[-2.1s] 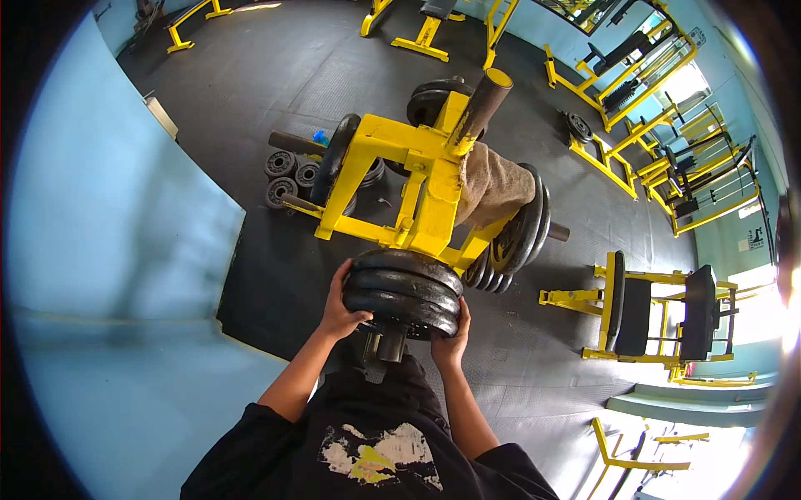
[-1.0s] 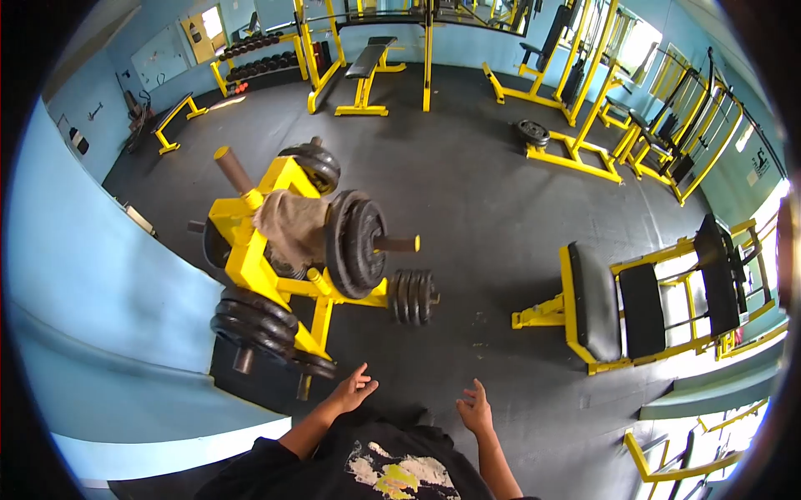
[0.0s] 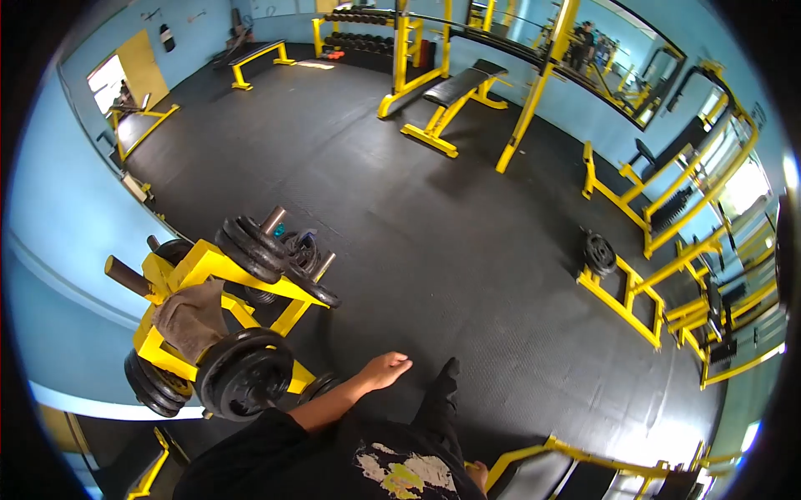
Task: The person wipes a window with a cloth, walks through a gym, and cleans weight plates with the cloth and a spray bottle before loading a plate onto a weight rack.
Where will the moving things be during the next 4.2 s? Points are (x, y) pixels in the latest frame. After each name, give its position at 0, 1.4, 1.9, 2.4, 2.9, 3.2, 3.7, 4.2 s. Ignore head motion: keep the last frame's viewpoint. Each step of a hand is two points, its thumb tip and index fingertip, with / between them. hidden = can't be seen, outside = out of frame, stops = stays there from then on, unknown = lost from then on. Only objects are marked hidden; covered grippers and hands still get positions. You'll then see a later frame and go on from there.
blue spray bottle: (278, 231) (278, 231) (278, 231) (278, 231) (278, 231) (278, 231) (285, 226) (311, 233)
left hand: (409, 365)/(403, 362) (337, 187)/(332, 199) (363, 191)/(371, 201) (307, 187)/(312, 196) (301, 191)/(303, 200) (299, 215)/(298, 225) (284, 210)/(275, 220) (302, 224)/(303, 233)
right hand: (468, 464)/(476, 460) (435, 164)/(436, 167) (336, 122)/(334, 124) (292, 136)/(289, 140) (268, 179)/(263, 184) (268, 215)/(259, 219) (276, 217)/(281, 218) (299, 239)/(293, 240)

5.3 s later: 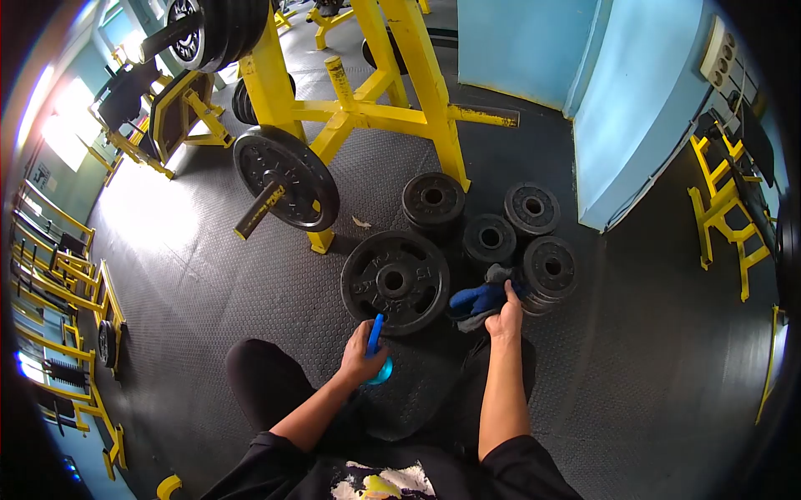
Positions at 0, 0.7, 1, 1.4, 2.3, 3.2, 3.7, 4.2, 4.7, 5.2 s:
blue spray bottle: (377, 359) (369, 380) (374, 376) (377, 376) (380, 375) (431, 356) (491, 312) stops
blue and gray cloth: (482, 300) (456, 298) (457, 299) (461, 299) (460, 298) (504, 299) (541, 332) (450, 331) (399, 306) (395, 295)
left hand: (381, 344)/(375, 329) (373, 364)/(366, 348) (379, 364)/(373, 349) (383, 360)/(376, 353) (384, 359)/(376, 352) (436, 340)/(430, 329) (495, 313)/(484, 283) (401, 275)/(402, 245) (320, 243)/(321, 221) (333, 245)/(335, 222)
right hand: (510, 280)/(504, 275) (472, 272)/(469, 269) (476, 273)/(473, 270) (476, 275)/(474, 272) (482, 276)/(471, 274) (537, 287)/(525, 277) (570, 337)/(562, 321) (403, 340)/(421, 332) (370, 322)/(370, 304) (353, 294)/(353, 272)

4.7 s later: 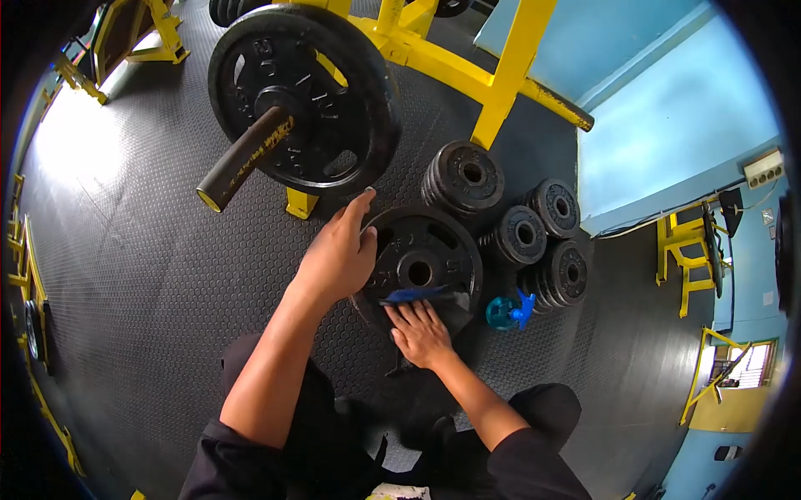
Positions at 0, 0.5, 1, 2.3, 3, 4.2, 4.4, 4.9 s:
blue and gray cloth: (425, 307) (425, 292) (432, 287) (408, 285) (454, 228) (536, 330) (532, 349) (535, 333)
large black weight plate with grip slots: (418, 271) (418, 271) (418, 271) (418, 271) (418, 271) (418, 271) (427, 279) (439, 302)
left hand: (371, 232)/(371, 193) (381, 233)/(384, 195) (384, 231)/(384, 191) (381, 220)/(388, 197) (431, 252)/(436, 231) (465, 310)/(454, 293) (468, 317)/(459, 298) (470, 356)/(456, 334)
right hand: (398, 332)/(395, 307) (373, 293)/(374, 262) (424, 268)/(456, 249) (359, 311)/(349, 289) (452, 221)/(456, 219) (543, 311)/(536, 312) stops

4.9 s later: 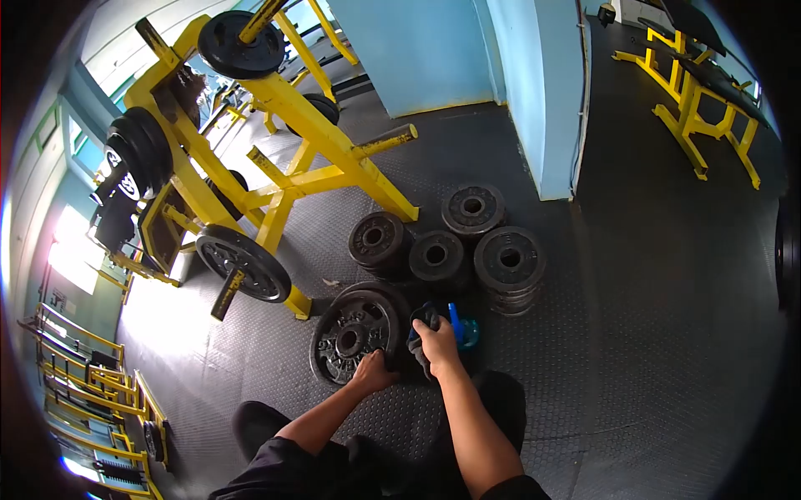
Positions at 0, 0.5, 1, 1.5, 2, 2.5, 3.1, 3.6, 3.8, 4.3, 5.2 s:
blue and gray cloth: (423, 337) (395, 332) (273, 351) (223, 316) (290, 330) (284, 329) (240, 356) (226, 349) (260, 343) (334, 385) (326, 302)
large black weight plate with grip slots: (354, 339) (346, 353) (314, 352) (278, 346) (274, 347) (275, 347) (275, 345) (276, 346) (276, 350) (276, 350) (280, 355)
left hand: (398, 376)/(382, 361) (357, 354)/(351, 354) (296, 336)/(308, 342) (228, 327)/(273, 326) (235, 331)/(263, 335) (239, 333)/(264, 335) (243, 335)/(259, 334) (237, 334)/(260, 333) (238, 335)/(260, 336) (251, 337)/(264, 340) (263, 372)/(269, 362)
right hand: (416, 321)/(419, 321) (402, 316)/(397, 316) (305, 398)/(294, 372) (249, 323)/(249, 313) (313, 324)/(326, 307) (301, 317)/(315, 297) (270, 393)/(271, 364) (255, 368)/(257, 343) (275, 321)/(285, 301) (356, 375)/(371, 370) (353, 324)/(356, 309)

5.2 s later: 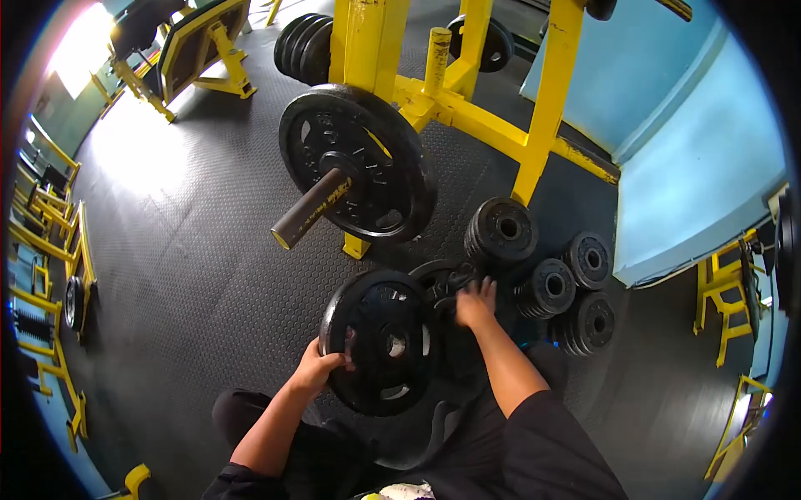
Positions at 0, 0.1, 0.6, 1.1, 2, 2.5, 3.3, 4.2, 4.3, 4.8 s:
blue and gray cloth: (461, 290) (483, 287) (487, 305) stops
large black weight plate with grip slots: (383, 343) (382, 345) (379, 348) (367, 347) (295, 241) (317, 234) (329, 196) (341, 181) stops
left hand: (345, 358)/(349, 340) (344, 363)/(347, 345) (335, 370)/(338, 357) (284, 352)/(292, 343) (228, 206)/(234, 200) (243, 200)/(251, 187) (276, 162)/(262, 125) (290, 150)/(281, 126) (286, 154)/(270, 135) (337, 299)/(328, 269)
right hand: (453, 314)/(458, 296) (459, 304)/(463, 288) (420, 328)/(427, 303) (432, 346)/(441, 312) (330, 265)/(352, 221) (364, 271)/(387, 234) (376, 215)/(404, 174) (371, 208)/(434, 173) (375, 233)/(433, 184) (481, 390)/(525, 352)

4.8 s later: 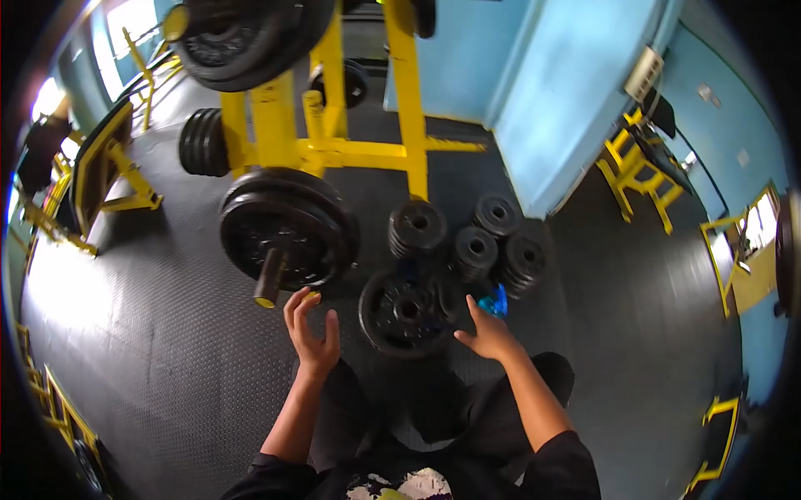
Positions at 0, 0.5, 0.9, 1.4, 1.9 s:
blue spray bottle: (492, 305) (492, 305) (486, 310) (408, 349) (406, 409)
blue and gray cloth: (437, 294) (437, 294) (437, 294) (437, 294) (430, 278)
left hand: (329, 314)/(315, 296) (440, 338)/(431, 308) (473, 355)/(462, 319) (421, 336)/(401, 316) (417, 388)/(399, 374)
right hand: (459, 335)/(473, 294) (511, 306)/(528, 289) (490, 301)/(496, 288) (439, 303)/(427, 305) (439, 284)/(439, 288)

